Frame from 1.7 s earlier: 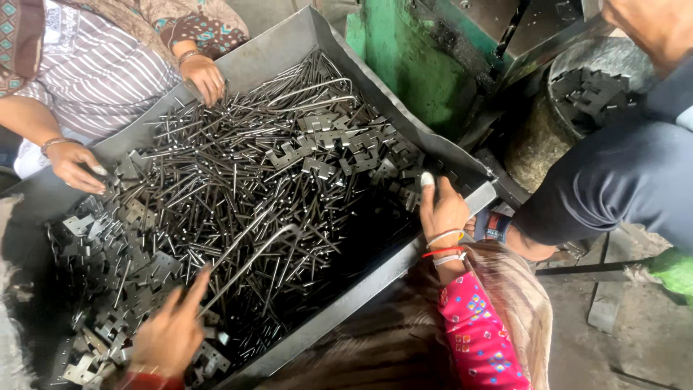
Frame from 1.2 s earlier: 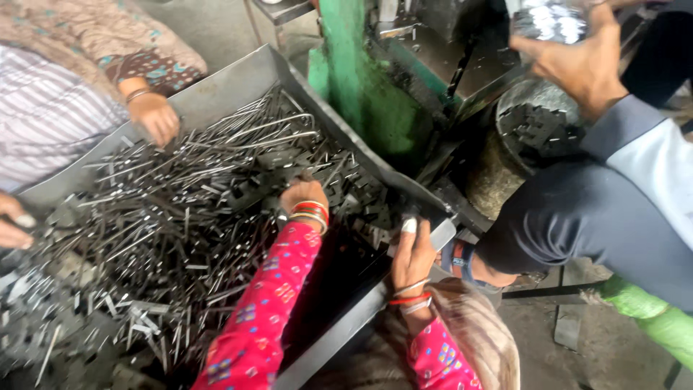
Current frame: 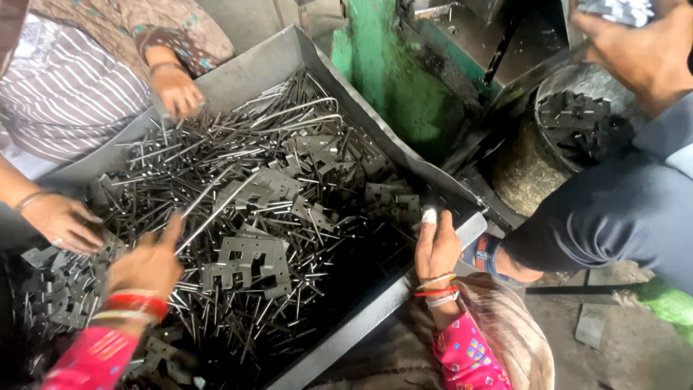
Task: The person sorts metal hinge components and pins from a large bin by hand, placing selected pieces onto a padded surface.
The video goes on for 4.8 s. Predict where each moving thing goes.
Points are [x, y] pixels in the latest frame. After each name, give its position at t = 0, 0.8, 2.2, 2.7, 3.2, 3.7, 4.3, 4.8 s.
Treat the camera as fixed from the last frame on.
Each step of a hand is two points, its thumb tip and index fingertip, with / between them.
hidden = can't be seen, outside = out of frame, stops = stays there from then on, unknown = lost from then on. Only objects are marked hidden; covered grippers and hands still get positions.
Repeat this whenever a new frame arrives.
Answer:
long bent metal tongs: [200, 217] [332, 250] hidden [317, 197] [317, 239] [316, 276] [220, 251] [264, 262]
left hand: [171, 263]/[174, 211] [292, 272]/[305, 245] [600, 10]/outside [315, 212]/[326, 170] [372, 249]/[371, 225] [266, 298]/[291, 262] [186, 312]/[190, 255] [382, 232]/[379, 220]
right hand: [431, 216]/[433, 217] [441, 219]/[439, 206] [409, 192]/[414, 195] [477, 209]/[479, 202] [453, 222]/[453, 204] [445, 214]/[445, 205] [448, 213]/[450, 206] [474, 224]/[470, 207]

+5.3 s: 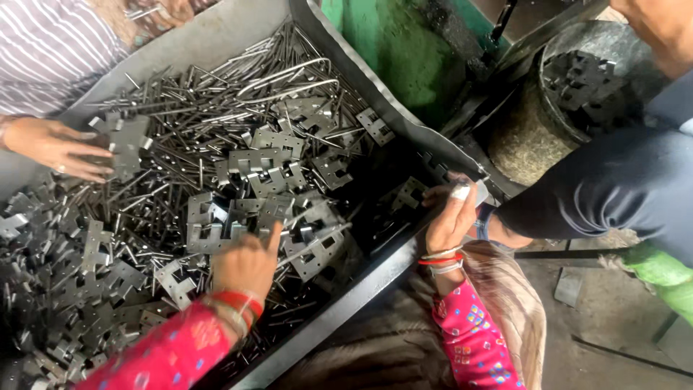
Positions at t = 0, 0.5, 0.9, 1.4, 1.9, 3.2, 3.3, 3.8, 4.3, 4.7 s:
long bent metal tongs: [298, 241] [333, 224] [342, 210] [251, 253] [218, 261] [236, 265] [238, 266] [240, 267] [235, 269] [211, 270]
left hand: [257, 252]/[276, 219] [285, 231]/[311, 201] [329, 209]/[351, 188] [198, 280]/[229, 237] [181, 325]/[177, 266] [197, 334]/[194, 282] [199, 326]/[196, 285] [201, 319]/[199, 285] [197, 317]/[194, 283] [190, 320]/[175, 291]
right hand: [460, 190]/[451, 174] [458, 191]/[449, 176] [464, 192]/[451, 178] [446, 185]/[440, 179] [390, 191]/[396, 187] [384, 189]/[396, 172] [381, 188]/[389, 172] [360, 201]/[362, 189] [365, 197]/[367, 195] [307, 273]/[296, 246]

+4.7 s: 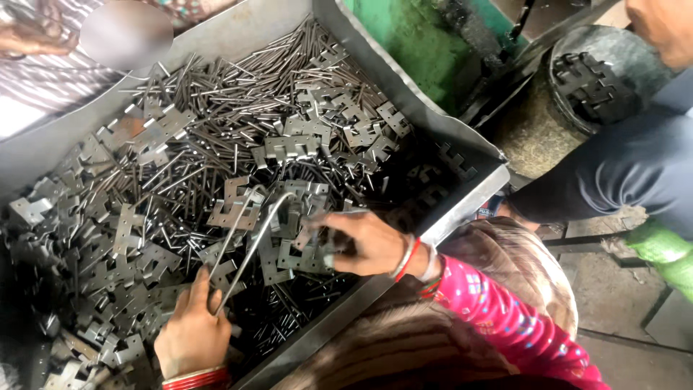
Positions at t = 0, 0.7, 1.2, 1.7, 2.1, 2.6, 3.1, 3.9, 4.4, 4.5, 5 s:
long bent metal tongs: [238, 249] [242, 251] [245, 244] [249, 252] [251, 254] [233, 253] [237, 248] [177, 249] [115, 316] [115, 323] [144, 336]
left hand: [220, 296]/[204, 268] [218, 305]/[202, 271] [217, 301]/[204, 273] [222, 302]/[210, 273] [221, 299]/[208, 273] [211, 296]/[198, 272] [217, 300]/[201, 270] [191, 291]/[173, 278] [168, 324]/[180, 309] [170, 328]/[185, 315] outside/[69, 389]
right hand: [336, 247]/[326, 220] [430, 155]/[431, 151] [398, 174]/[403, 164] [410, 182]/[417, 172] [393, 177]/[393, 167] [374, 164]/[385, 162] [421, 169]/[427, 162] [352, 217]/[358, 193] [300, 275]/[299, 262] [288, 297]/[287, 282] [192, 323]/[182, 307]

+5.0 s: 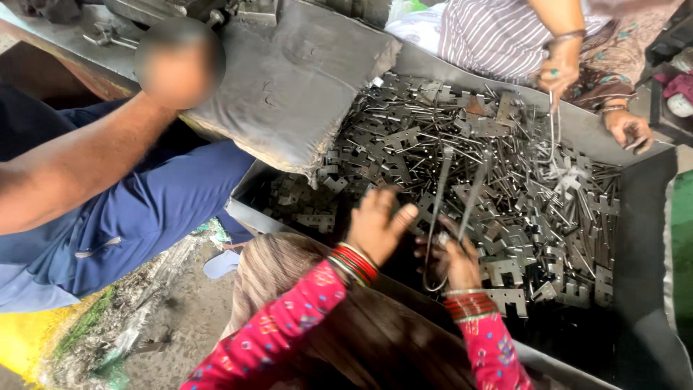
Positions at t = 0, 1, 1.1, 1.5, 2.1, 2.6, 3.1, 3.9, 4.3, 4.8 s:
long bent metal tongs: [449, 217] [429, 219] [440, 226] [464, 213] [437, 217] [413, 220] stops
notched steel hinge leaf: hidden hidden hidden hidden hidden hidden [455, 230] [459, 207] [445, 202] [456, 218]
notched steel hinge leaf: hidden hidden hidden hidden hidden hidden hidden hidden [490, 204] [521, 249]
left hand: [411, 212]/[394, 196] [353, 179]/[352, 171] [362, 183]/[360, 174] [376, 196]/[372, 185] [385, 194]/[385, 187] [426, 221]/[416, 211] [429, 241]/[436, 224] [436, 196]/[433, 203] [419, 188]/[416, 195] [440, 208]/[442, 208]
right hand: [442, 237]/[437, 224] [461, 263]/[455, 232] [472, 269]/[466, 235] [469, 267]/[482, 232] [423, 246]/[441, 241] [445, 211]/[444, 202] [482, 223]/[485, 220] [480, 205]/[482, 193] [473, 220]/[480, 209] [518, 240]/[512, 235]

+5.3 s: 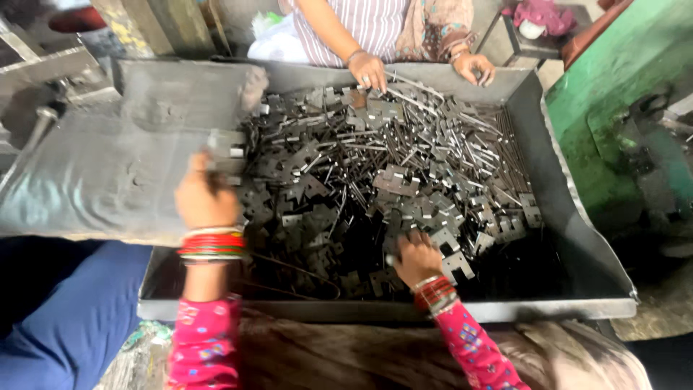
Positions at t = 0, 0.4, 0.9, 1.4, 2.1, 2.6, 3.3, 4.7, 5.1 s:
notched steel hinge leaf: [225, 152] [154, 155] [133, 168] [133, 168] hidden hidden hidden hidden hidden
notched steel hinge leaf: [232, 155] [163, 156] [154, 167] [154, 167] hidden hidden hidden hidden hidden
notched steel hinge leaf: hidden hidden hidden hidden [341, 181] [362, 224] [172, 149] [156, 165] [156, 165]
notched steel hinge leaf: hidden hidden [460, 220] [471, 239] [427, 228] [397, 248] [181, 146] [172, 164] [172, 164]
notched steel hinge leaf: hidden hidden hidden hidden hidden hidden hidden [338, 204] [332, 188]
notched steel hinge leaf: hidden hidden hidden hidden hidden hidden hidden [399, 239] [445, 238]
left hand: [215, 176]/[217, 163] [160, 171]/[132, 146] [300, 183]/[289, 176] [344, 215]/[337, 209] [324, 187]/[318, 169] [364, 229]/[368, 222] [180, 155]/[165, 136] [331, 200]/[325, 193] [322, 182]/[328, 178]
right hand: [387, 256]/[396, 238] [393, 259]/[400, 243] [478, 210]/[477, 206] [504, 218]/[469, 217] [414, 230]/[417, 226] [414, 233]/[400, 236] [504, 243]/[492, 234] [388, 248]/[404, 246] [433, 238]/[434, 228]

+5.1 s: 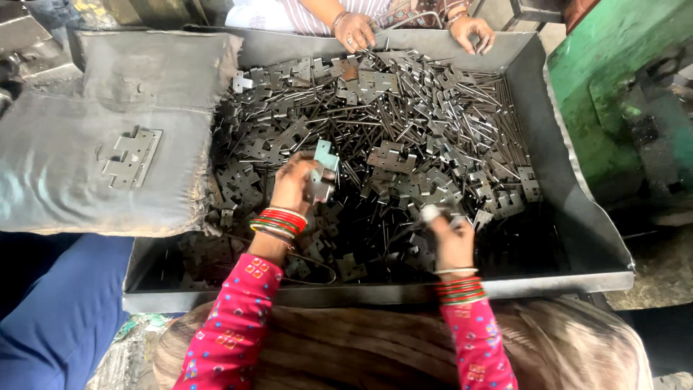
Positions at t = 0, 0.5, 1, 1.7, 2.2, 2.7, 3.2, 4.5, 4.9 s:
notched steel hinge leaf: [323, 171] [392, 206] [59, 131] [111, 148] [111, 148] [111, 148] hidden hidden hidden
notched steel hinge leaf: [446, 220] [405, 225] [69, 127] [128, 147] [128, 147] [128, 147] hidden hidden hidden
notched steel hinge leaf: hidden hidden hidden hidden [354, 214] [323, 171] [371, 184] [80, 155] [80, 155]
shiny steel hinge leaf: hidden hidden hidden [482, 231] [387, 220] [458, 227] [376, 182] [96, 154] [96, 154]
notched steel hinge leaf: hidden hidden hidden hidden hidden hidden hidden [500, 246] [386, 246]
notched steel hinge leaf: hidden hidden hidden hidden hidden hidden hidden [303, 191] [334, 199]
left hand: [314, 163]/[320, 159] [386, 222]/[385, 198] [79, 139]/[74, 128] [357, 255]/[356, 252] [348, 208]/[351, 204] [322, 166]/[322, 167] [357, 201]/[358, 183] [303, 206]/[302, 198] [336, 200]/[333, 190]
right hand: [432, 218]/[433, 208] [424, 225]/[407, 218] [438, 237]/[453, 236] [499, 231]/[491, 218] [384, 230]/[400, 218] [466, 212]/[458, 212] [399, 242]/[400, 224] [501, 238]/[489, 217] [401, 252]/[393, 238]

